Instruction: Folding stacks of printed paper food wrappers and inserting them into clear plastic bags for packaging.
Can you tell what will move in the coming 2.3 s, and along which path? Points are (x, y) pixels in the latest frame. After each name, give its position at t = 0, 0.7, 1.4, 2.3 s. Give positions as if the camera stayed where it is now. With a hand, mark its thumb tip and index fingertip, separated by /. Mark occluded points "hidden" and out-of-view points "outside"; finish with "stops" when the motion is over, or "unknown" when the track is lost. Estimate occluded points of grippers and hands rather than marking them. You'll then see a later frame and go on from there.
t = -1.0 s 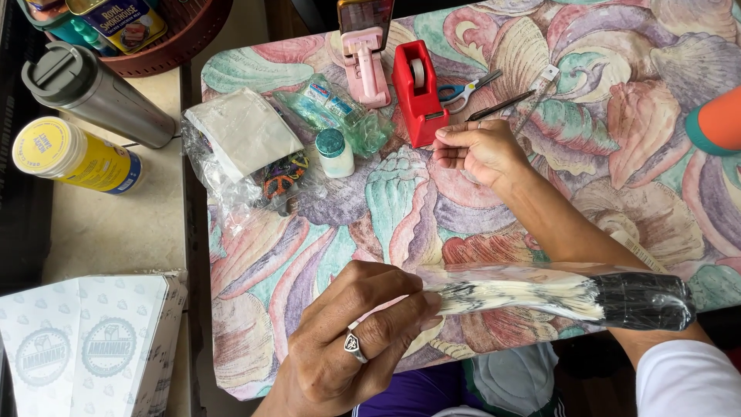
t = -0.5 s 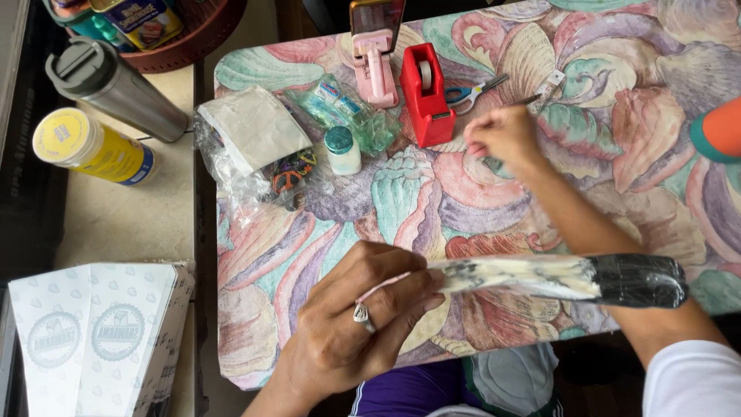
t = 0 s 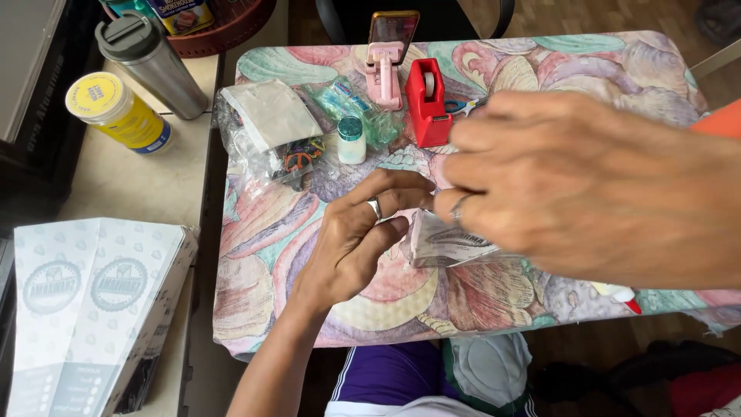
stack of printed wrappers in a clear plastic bag: (492, 246) (470, 270) (513, 280) (514, 280)
small piece of clear tape: hidden hidden (429, 224) (431, 206)
left hand: (401, 218)/(434, 203) (424, 223)/(417, 214) (427, 256)/(391, 214) (426, 255)/(431, 241)
right hand: (470, 204)/(509, 213) (439, 211)/(468, 221) (431, 223)/(416, 212) (447, 211)/(422, 194)

